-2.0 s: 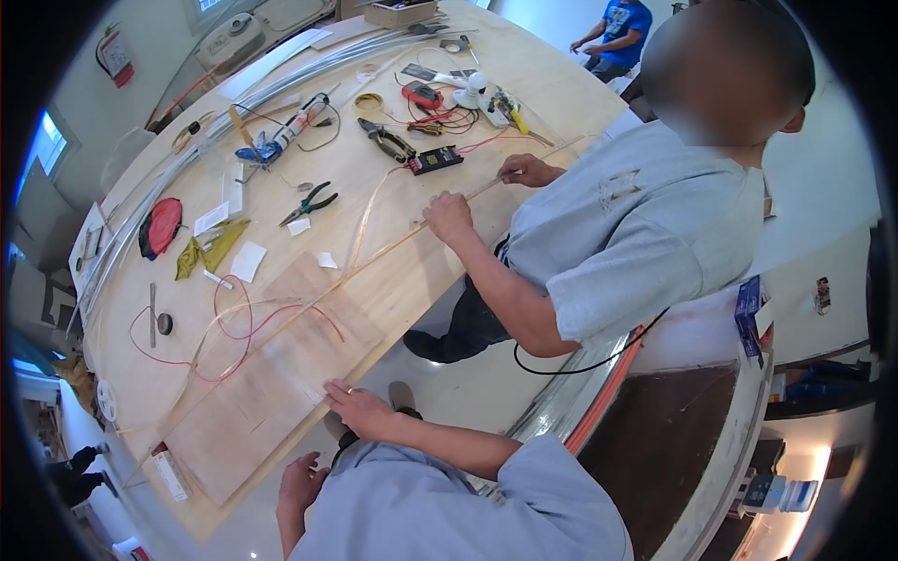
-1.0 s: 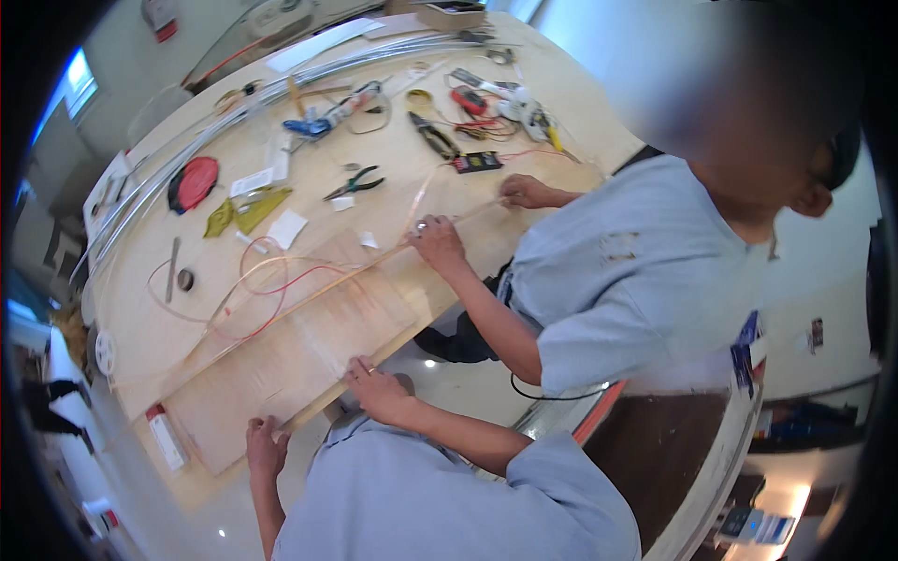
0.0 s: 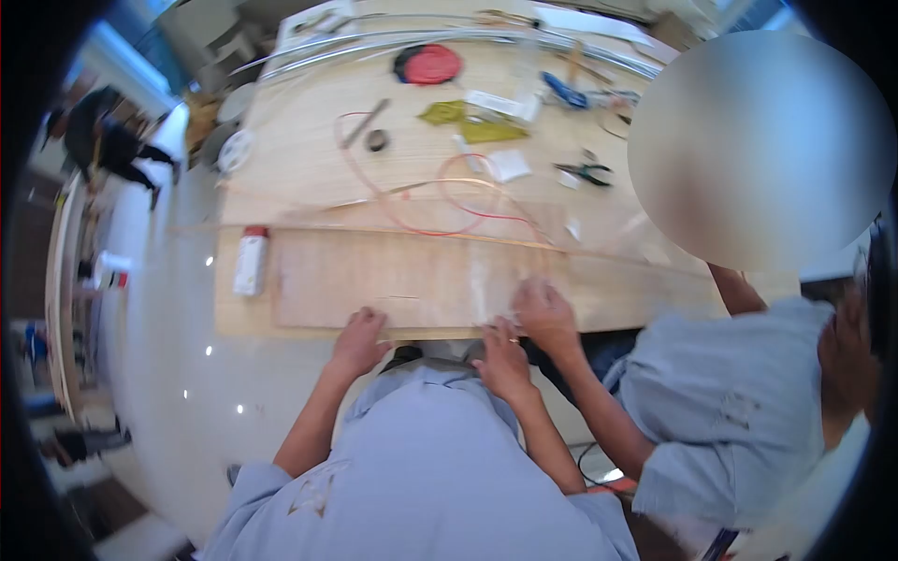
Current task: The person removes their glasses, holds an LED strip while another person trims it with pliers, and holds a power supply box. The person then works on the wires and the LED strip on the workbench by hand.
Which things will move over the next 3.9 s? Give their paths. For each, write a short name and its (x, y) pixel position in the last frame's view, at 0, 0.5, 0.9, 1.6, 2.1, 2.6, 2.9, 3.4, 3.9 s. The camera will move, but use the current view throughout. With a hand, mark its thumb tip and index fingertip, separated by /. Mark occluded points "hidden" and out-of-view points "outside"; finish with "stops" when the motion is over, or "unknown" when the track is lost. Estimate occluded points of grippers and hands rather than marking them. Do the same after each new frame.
red and white power supply box: (251, 261) (251, 261) (246, 253) (220, 287) (216, 243) (217, 239) (251, 278) (260, 303) (262, 305)
left hand: (387, 346)/(381, 318) (277, 286)/(269, 279) (257, 277)/(235, 264) (231, 315)/(199, 298) (217, 271)/(195, 248) (216, 269)/(197, 241) (233, 307)/(228, 268) (239, 309)/(250, 285) (243, 312)/(253, 287)
right hand: (476, 364)/(487, 328) (451, 356)/(454, 331) (410, 380)/(411, 365) (379, 410)/(383, 392) (323, 384)/(334, 370) (255, 336)/(269, 321) (249, 292)/(270, 274) (261, 312)/(280, 295) (261, 312)/(283, 295)

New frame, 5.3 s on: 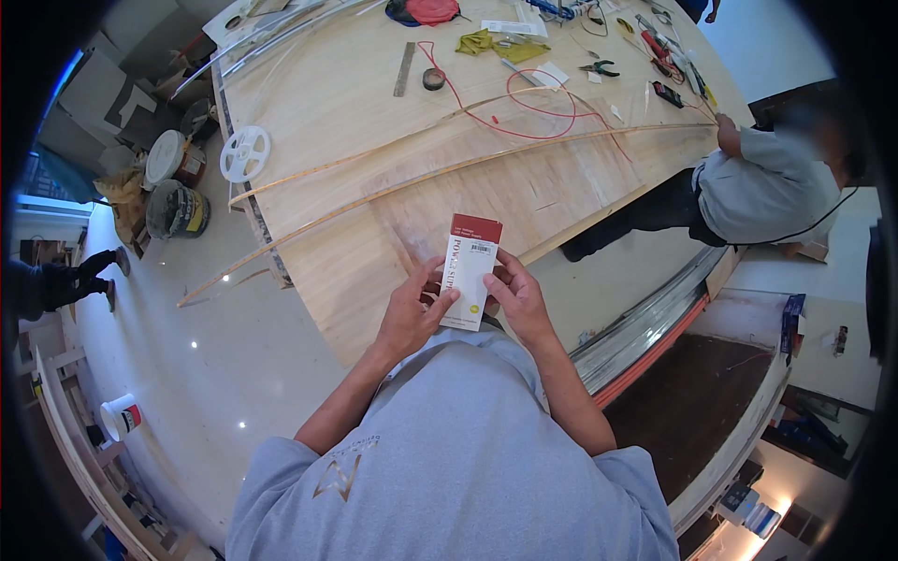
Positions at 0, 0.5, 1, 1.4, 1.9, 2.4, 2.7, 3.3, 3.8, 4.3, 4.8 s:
red and white power supply box: (470, 272) (469, 272) (470, 270) (467, 272) (475, 270) (479, 271) (477, 271) (477, 275) (410, 280) (357, 302) (373, 284)
left hand: (456, 293)/(445, 258) (454, 292)/(443, 258) (456, 292)/(447, 256) (455, 293)/(448, 259) (460, 291)/(454, 256) (465, 292)/(459, 255) (464, 293)/(458, 255) (463, 297)/(463, 271) (405, 307)/(394, 285) (319, 351)/(322, 345) (194, 324)/(206, 300)
right hand: (486, 277)/(488, 248) (485, 276)/(487, 247) (487, 276)/(489, 247) (485, 277)/(489, 250) (489, 278)/(493, 249) (493, 279)/(497, 252) (491, 281)/(494, 253) (495, 283)/(496, 259) (431, 304)/(426, 284) (378, 317)/(370, 301) (379, 312)/(379, 278)

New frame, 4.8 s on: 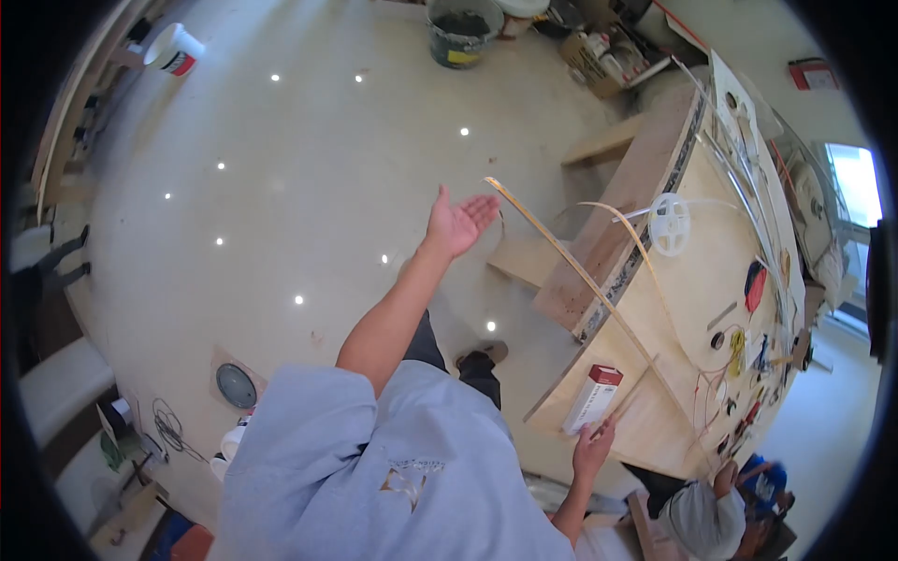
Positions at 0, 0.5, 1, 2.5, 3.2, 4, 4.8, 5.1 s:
long LED strip with short wire leads: (638, 346) (607, 292) (593, 276) (627, 321) (715, 475) stops
left hand: (441, 185)/(483, 196) (379, 138)/(418, 133) (362, 116)/(399, 117) (400, 128)/(402, 127) (458, 273)/(455, 280) (597, 531)/(595, 522) (636, 541)/(638, 535) (633, 541)/(634, 537)
right hand: (589, 429)/(613, 416) (568, 404)/(598, 386) (561, 403)/(590, 385) (561, 397)/(590, 381) (551, 424)/(581, 412) (548, 542)/(545, 538) (571, 545)/(566, 543) (587, 549)/(584, 546)

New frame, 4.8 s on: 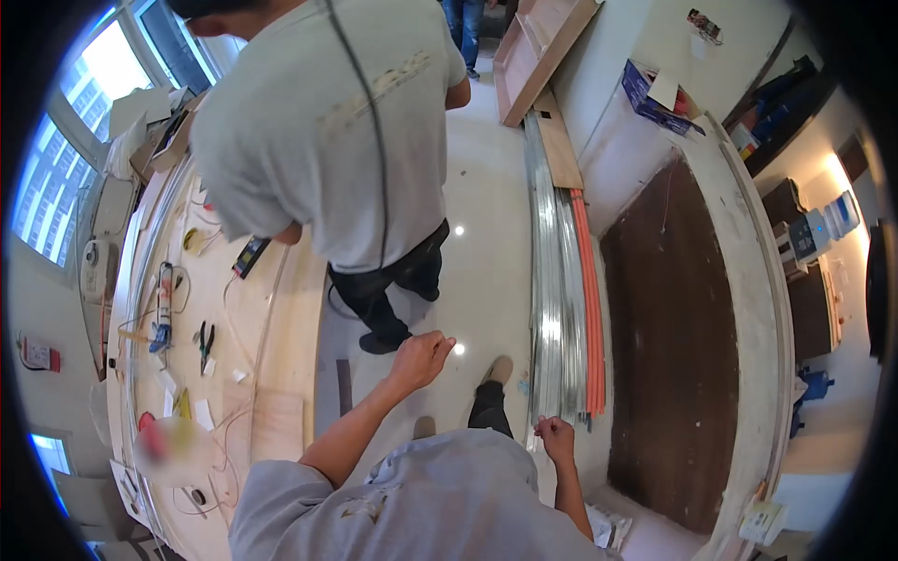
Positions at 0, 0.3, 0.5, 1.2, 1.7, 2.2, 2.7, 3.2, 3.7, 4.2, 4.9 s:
left hand: (454, 346)/(439, 354) (486, 283)/(474, 291) (494, 240)/(487, 248) (456, 154)/(454, 163) (435, 143)/(436, 149) (411, 143)/(412, 149) (387, 121)/(388, 126) (378, 111)/(379, 115) (365, 118)/(368, 120) (369, 120)/(370, 122) (373, 120)/(374, 123)
right hand: (540, 419)/(538, 428) (567, 310)/(565, 314) (562, 234)/(562, 240) (500, 125)/(501, 129) (429, 89)/(430, 92) (390, 97)/(390, 99) (360, 89)/(355, 93) (354, 92)/(353, 93) stops

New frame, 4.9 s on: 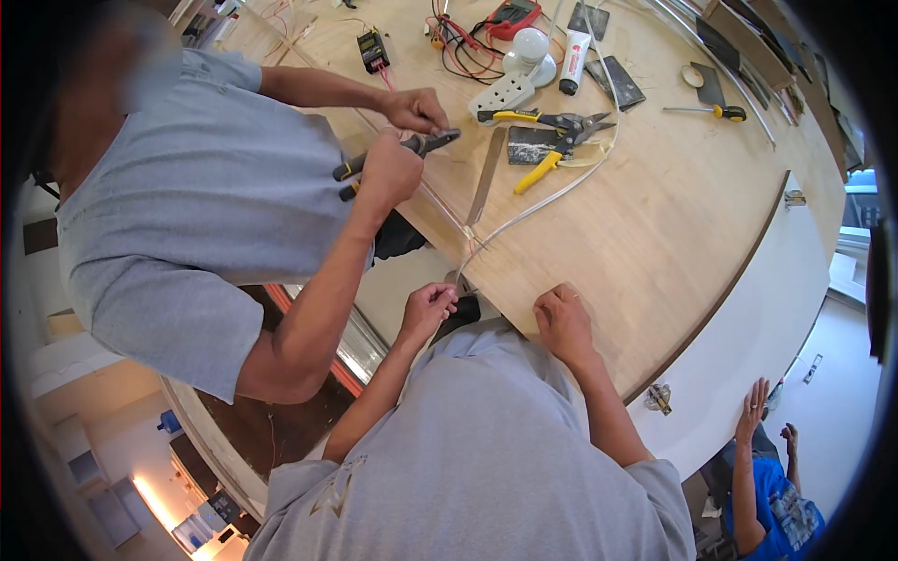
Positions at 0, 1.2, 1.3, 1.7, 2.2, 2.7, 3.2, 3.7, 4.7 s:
left hand: (450, 292)/(455, 291) (451, 296)/(456, 295) (451, 296)/(456, 295) (451, 296)/(456, 296) (454, 297)/(458, 296) (457, 301)/(460, 301) (457, 304)/(459, 304) (457, 307)/(460, 306) (462, 311)/(461, 311)

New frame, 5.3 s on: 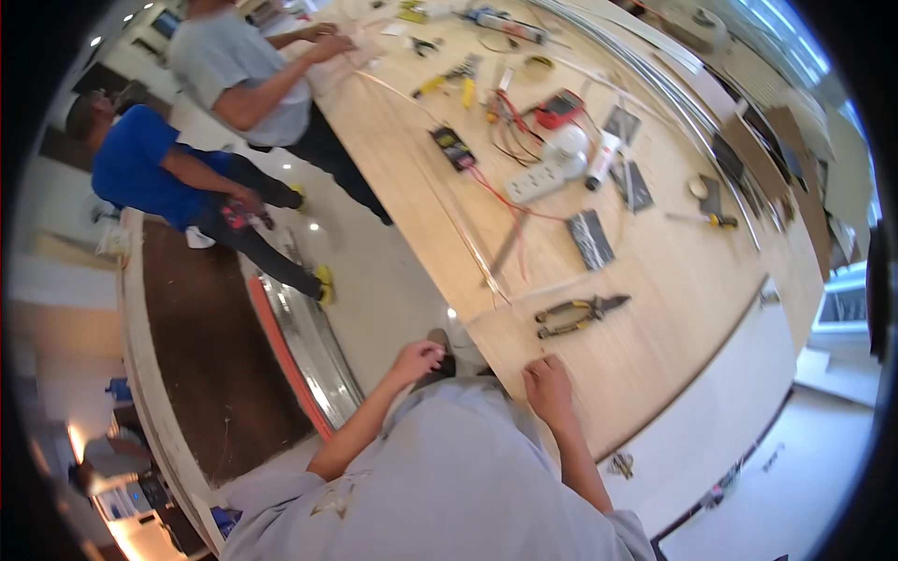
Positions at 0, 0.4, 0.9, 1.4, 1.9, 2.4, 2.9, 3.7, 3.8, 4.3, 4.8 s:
long LED strip with short wire leads: (400, 151) (400, 151) (419, 133) (470, 214) (389, 235) (371, 241) (388, 238) (301, 183) (300, 184) (305, 187) (446, 231)
left hand: (438, 351)/(441, 350) (435, 345)/(439, 348) (500, 201)/(515, 208) (477, 249)/(492, 251) (463, 271)/(478, 271) (466, 281)/(478, 280) (471, 284)/(482, 282) (473, 291)/(484, 289) (473, 292)/(484, 290) (475, 295)/(486, 292) (473, 300)/(483, 298)
right hand: (527, 371)/(530, 370) (555, 343)/(563, 331) (552, 324)/(565, 302) (539, 307)/(522, 312) (496, 327)/(492, 333) (486, 342)/(489, 342) (504, 341)/(501, 340) (500, 346)/(501, 343) (500, 346)/(501, 345) (490, 345)/(486, 342) (488, 348)/(485, 352)

